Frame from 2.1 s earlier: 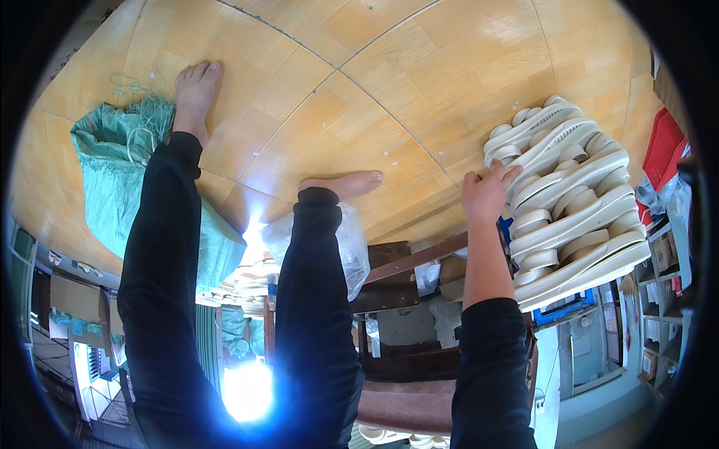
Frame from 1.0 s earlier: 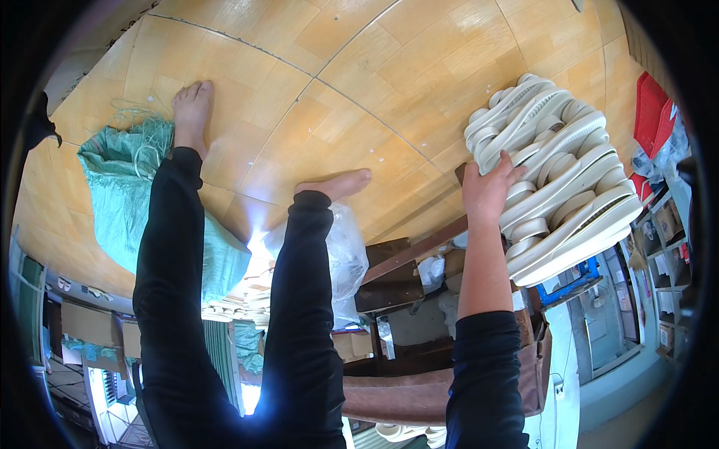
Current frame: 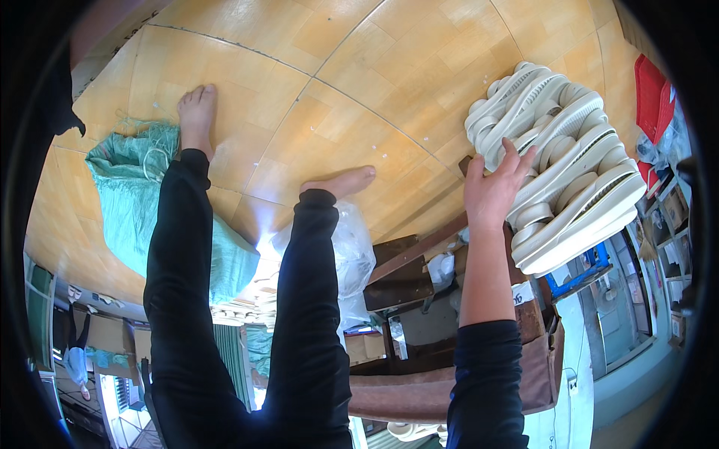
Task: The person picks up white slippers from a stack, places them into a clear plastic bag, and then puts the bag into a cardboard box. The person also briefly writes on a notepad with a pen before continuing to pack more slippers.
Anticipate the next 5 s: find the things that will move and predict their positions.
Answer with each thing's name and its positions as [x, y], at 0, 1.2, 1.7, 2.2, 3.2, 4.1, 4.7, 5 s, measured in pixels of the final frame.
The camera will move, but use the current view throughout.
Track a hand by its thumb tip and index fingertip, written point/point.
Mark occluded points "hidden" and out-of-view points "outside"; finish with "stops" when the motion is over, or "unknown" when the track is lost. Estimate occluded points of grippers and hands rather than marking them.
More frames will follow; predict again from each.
left hand: [223, 82]/[222, 64] [254, 22]/outside unknown
right hand: [483, 160]/[510, 143] [494, 213]/[515, 196] [492, 229]/[512, 210] [551, 228]/[584, 226] [531, 231]/[567, 219] unknown

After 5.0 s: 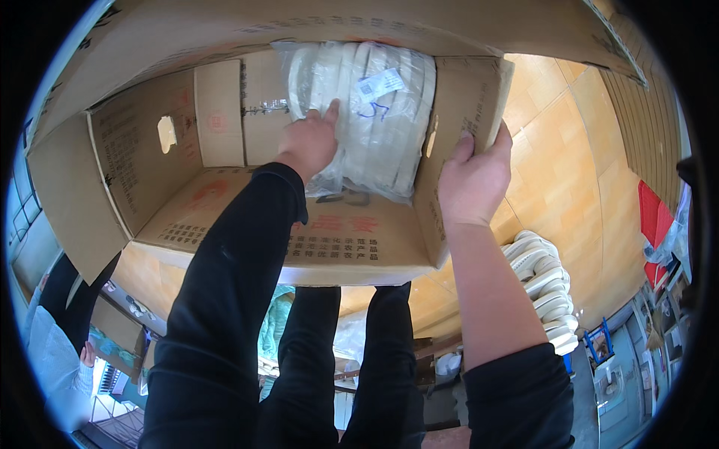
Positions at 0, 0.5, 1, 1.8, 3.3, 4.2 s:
open cardboard box: [286, 152] [296, 147] [292, 145] [227, 162] [137, 356] [137, 356]
left hand: [331, 141]/[331, 103] [356, 132]/[374, 107] [386, 146]/[400, 132] [352, 255]/[347, 243] [279, 398]/[283, 392] [169, 351]/[177, 347]
right hand: [466, 137]/[495, 123] [459, 137]/[490, 121] [456, 136]/[486, 120] [466, 166]/[503, 136] [181, 332]/[183, 318] [76, 257]/[78, 249]

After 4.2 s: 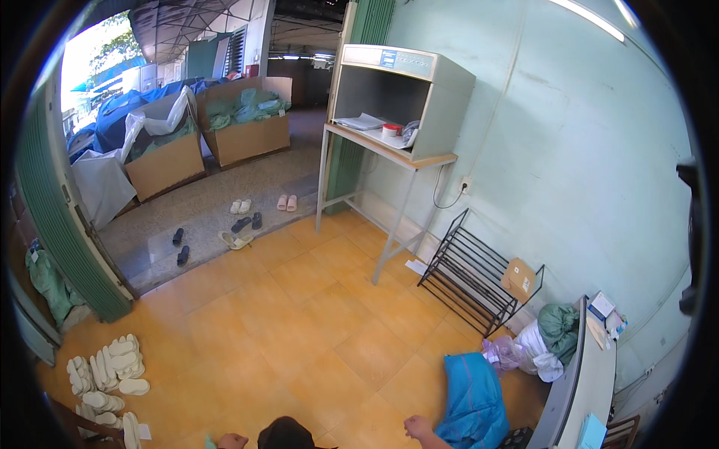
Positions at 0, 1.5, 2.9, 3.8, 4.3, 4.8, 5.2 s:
left hand: [247, 439]/[243, 439] [299, 205]/[297, 207] [348, 354]/[350, 351] outside outside outside outside
right hand: [404, 424]/[405, 426] [347, 297]/[345, 305] [210, 351]/[210, 351] outside outside outside unknown

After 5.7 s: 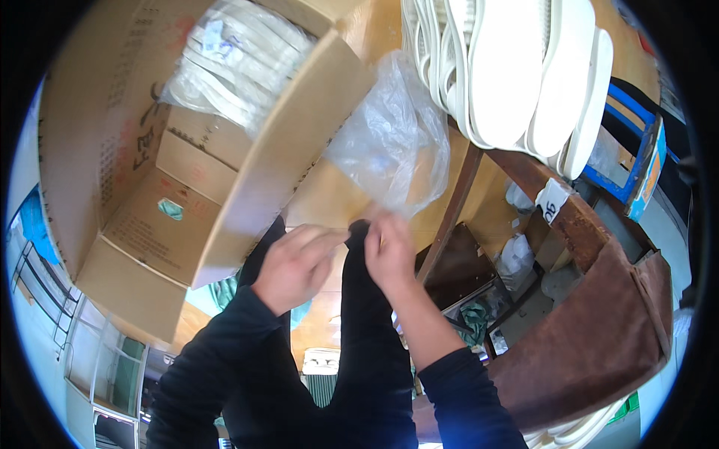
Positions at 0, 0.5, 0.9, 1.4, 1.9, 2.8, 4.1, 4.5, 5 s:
clear plastic bag: [391, 140] [392, 154] [383, 188] [378, 179] [427, 233] [400, 228] [387, 276] [409, 264] [327, 295]
bunch of white slippers: [528, 67] [528, 67] [528, 67] [528, 67] [528, 67] [528, 67] [528, 67] [528, 67] [513, 38]
left hand: [329, 252]/[344, 235] [380, 160]/[350, 140] [359, 168]/[341, 152] [369, 224]/[355, 206] [386, 186]/[392, 187] [320, 242]/[326, 230] [326, 274]/[341, 254] [355, 300]/[363, 268] [313, 333]/[305, 321]
right hand: [375, 227]/[372, 217] [375, 172]/[379, 161] [383, 194]/[383, 190] [390, 186]/[393, 171] [443, 276]/[446, 263] [448, 286]/[450, 283] [404, 301]/[399, 292] [389, 325]/[385, 317] [446, 46]/[488, 9]

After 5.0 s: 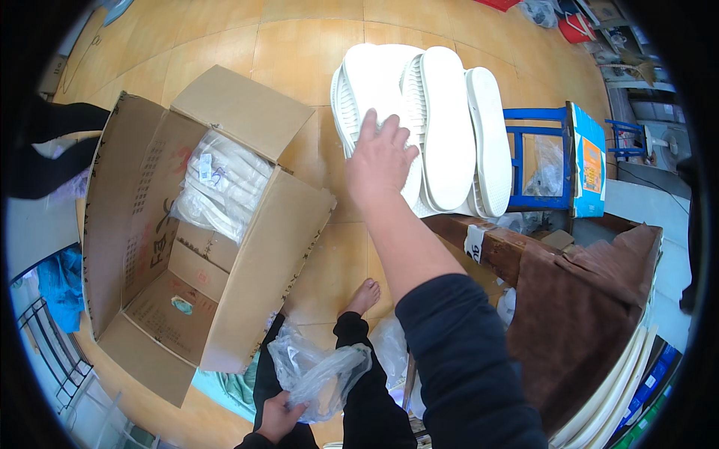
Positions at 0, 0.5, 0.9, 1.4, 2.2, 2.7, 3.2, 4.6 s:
clear plastic bag: [317, 373] [309, 362] [311, 360] [309, 359] [314, 350] [329, 313] [364, 324] [361, 337]
bunch of white slippers: [404, 126] [447, 132] [434, 136] [419, 135] [420, 171] [367, 358] [355, 358] [352, 345]
left hand: [306, 404]/[299, 395] [296, 394]/[292, 387] [296, 389]/[293, 384] [296, 388]/[292, 382] [304, 375]/[300, 368] [339, 341]/[338, 325] [365, 413]/[370, 387] [388, 415]/[388, 409]
right hand: [354, 156]/[376, 113] [464, 123]/[475, 117] [431, 124]/[472, 133] [421, 120]/[457, 120] [407, 164]/[440, 139] [371, 380]/[383, 334] [365, 367]/[371, 342] [367, 347]/[368, 333]

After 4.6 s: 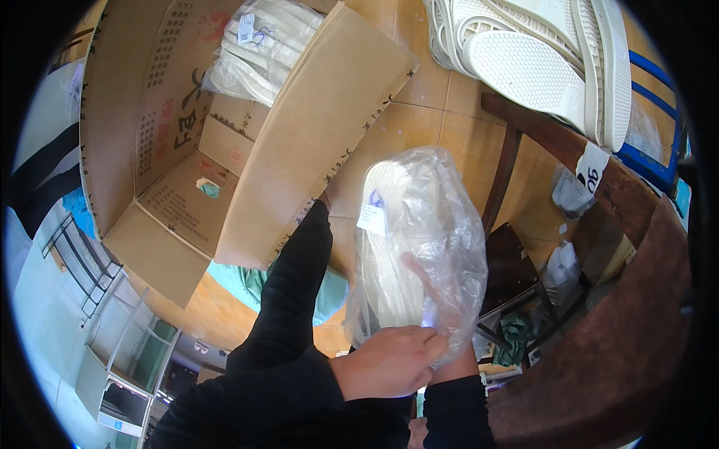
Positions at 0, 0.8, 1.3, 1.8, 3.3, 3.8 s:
clear plastic bag: [418, 247] [403, 155] [401, 157] [401, 156] [412, 138] [414, 156]
bunch of white slippers: [399, 253] [408, 142] [402, 147] [403, 146] [412, 134] [411, 119]
pair of white slippers: [607, 73] [607, 73] [596, 51] hidden [426, 286] [396, 190]
left hand: [426, 362]/[430, 355] [408, 227]/[401, 224] [391, 244]/[381, 238] [394, 245]/[383, 238] [428, 203]/[431, 200] [434, 241]/[438, 231]
right hand: [420, 261]/[423, 243] [394, 229]/[400, 224] [572, 44]/[628, 58] unknown

